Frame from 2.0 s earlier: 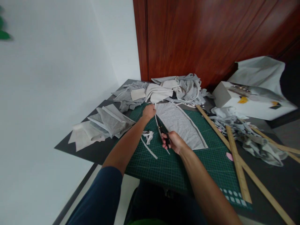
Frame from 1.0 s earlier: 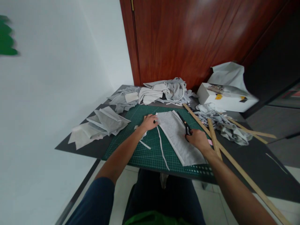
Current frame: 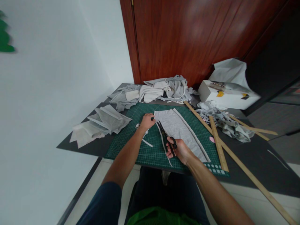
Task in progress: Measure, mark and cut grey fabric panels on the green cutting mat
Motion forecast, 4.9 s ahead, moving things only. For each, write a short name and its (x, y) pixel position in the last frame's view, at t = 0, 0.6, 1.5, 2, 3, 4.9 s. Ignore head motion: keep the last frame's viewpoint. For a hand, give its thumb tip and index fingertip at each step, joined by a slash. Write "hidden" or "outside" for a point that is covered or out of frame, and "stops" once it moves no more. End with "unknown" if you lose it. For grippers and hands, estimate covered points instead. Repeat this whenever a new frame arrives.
black tailor's scissors: (164, 135) (154, 130) (155, 126) (161, 122) (149, 118) (174, 133)
grey fabric panel with rolled edges: (181, 133) (180, 133) (180, 133) (181, 132) (179, 132) (184, 118)
left hand: (153, 119)/(156, 117) (154, 119)/(156, 118) (156, 115)/(155, 118) (153, 115)/(156, 115) (153, 115)/(155, 116) (147, 117)/(150, 116)
right hand: (168, 138)/(167, 145) (161, 134)/(162, 140) (160, 135)/(161, 137) (161, 135)/(161, 138) (159, 130)/(159, 133) (164, 136)/(164, 131)

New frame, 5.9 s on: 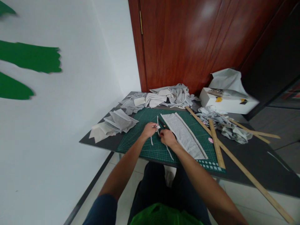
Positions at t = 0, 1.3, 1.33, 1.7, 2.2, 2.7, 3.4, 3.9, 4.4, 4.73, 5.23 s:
grey fabric panel with rolled edges: (184, 134) (184, 134) (184, 134) (184, 134) (184, 134) (184, 134) (184, 136) (178, 137) (173, 133) stops
bunch of thin fabric offcuts: (157, 128) (178, 125) (178, 125) (181, 123) (204, 121) (213, 118) hidden hidden hidden hidden hidden
left hand: (156, 128)/(160, 127) (176, 129)/(178, 127) (177, 129)/(179, 127) (181, 123)/(181, 121) (200, 126)/(204, 122) (206, 123)/(212, 119) (181, 129)/(181, 125) (173, 131)/(174, 126) (162, 130)/(164, 127) (166, 127)/(162, 125) (160, 128)/(162, 122)
right hand: (161, 136)/(160, 136) (181, 122)/(179, 124) (182, 121)/(179, 124) (184, 119)/(179, 120) (203, 119)/(202, 119) (212, 120)/(215, 119) (186, 130)/(180, 124) (174, 133)/(173, 127) (179, 129)/(177, 125) (182, 127)/(181, 124) (185, 128)/(183, 122)

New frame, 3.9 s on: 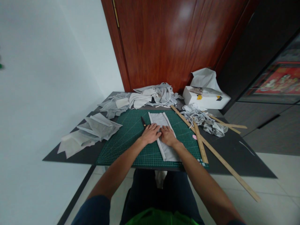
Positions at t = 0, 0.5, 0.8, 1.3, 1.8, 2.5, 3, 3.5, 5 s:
grey fabric panel with rolled edges: (165, 139) (160, 134) (161, 132) (160, 130) (158, 123) (161, 117) (161, 123) (162, 122) (161, 120)
left hand: (160, 133)/(160, 127) (148, 133)/(150, 129) (152, 129)/(148, 127) (146, 131)/(148, 124) (145, 125)/(148, 120) (146, 117)/(148, 116) (155, 125)/(149, 115) (151, 127)/(156, 126) (154, 126)/(154, 124)
right hand: (161, 134)/(159, 129) (165, 130)/(163, 126) (169, 128)/(168, 124) (172, 128)/(169, 122) (171, 125)/(171, 122) (178, 117)/(178, 121) (170, 122)/(174, 116) (174, 122)/(172, 120) (170, 122)/(173, 121)

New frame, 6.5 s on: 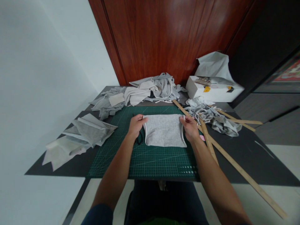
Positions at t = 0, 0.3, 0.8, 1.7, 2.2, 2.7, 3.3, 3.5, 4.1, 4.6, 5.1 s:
grey fabric panel with rolled edges: (164, 130) (164, 130) (164, 130) (165, 132) (164, 127) (165, 128) (162, 131) (154, 130) (97, 132) stops
left hand: (150, 118)/(146, 119) (148, 117)/(146, 118) (146, 118)/(144, 116) (146, 118)/(144, 117) (151, 126)/(151, 116) (148, 131)/(151, 118) (147, 132)/(150, 120) (138, 133)/(140, 120) (85, 143)/(76, 130) (100, 139)/(100, 132) (121, 132)/(122, 123)
right hand: (180, 117)/(181, 120) (182, 117)/(183, 118) (183, 117)/(186, 117) (182, 117)/(184, 117) (181, 121)/(178, 113) unknown

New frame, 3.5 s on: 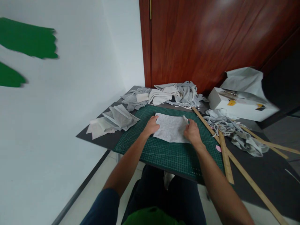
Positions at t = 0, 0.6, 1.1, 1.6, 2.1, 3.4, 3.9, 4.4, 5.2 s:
grey fabric panel with rolled edges: (171, 128) (126, 118) stops
grey tapered fabric panel: (250, 144) (250, 144) (250, 144) (250, 144) (250, 144) hidden (182, 123) (175, 127) (177, 130)
left hand: (156, 127)/(160, 117) (117, 123)/(113, 113) (126, 124)/(127, 119) (144, 122)/(145, 116) (177, 128)/(177, 123) (224, 128)/(223, 131) (173, 114)/(173, 115) (168, 112)/(167, 113) (167, 120)/(167, 119)
right hand: (186, 128)/(187, 120) (140, 114)/(136, 110) (129, 121)/(129, 117) (152, 125)/(151, 121) (182, 134)/(181, 132) unknown

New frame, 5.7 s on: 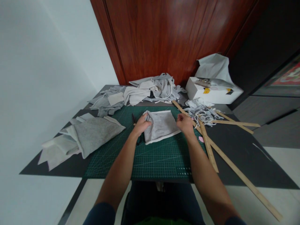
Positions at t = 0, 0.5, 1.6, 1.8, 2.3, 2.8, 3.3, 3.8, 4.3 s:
black tailor's scissors: (134, 122) (134, 122) (134, 122) (134, 122) (134, 122) (134, 122) (132, 133) (133, 129) (133, 129)
grey tapered fabric panel: (161, 126) (158, 122) (160, 128) (161, 128) (162, 126) (162, 127) (162, 129) (161, 131) (159, 131)
left hand: (151, 123)/(151, 114) (152, 123)/(152, 116) (152, 127)/(151, 117) (147, 128)/(151, 122) (155, 125)/(159, 123) (161, 132)/(159, 124) (152, 134)/(151, 127) (151, 142)/(153, 134) (148, 143)/(150, 135)
right hand: (177, 118)/(176, 116) (173, 122)/(174, 115) (169, 123)/(173, 113) (177, 121)/(179, 114) (171, 126)/(168, 121) (169, 132)/(170, 126) (185, 138)/(181, 132) (188, 148)/(181, 142) (169, 140)/(167, 134)

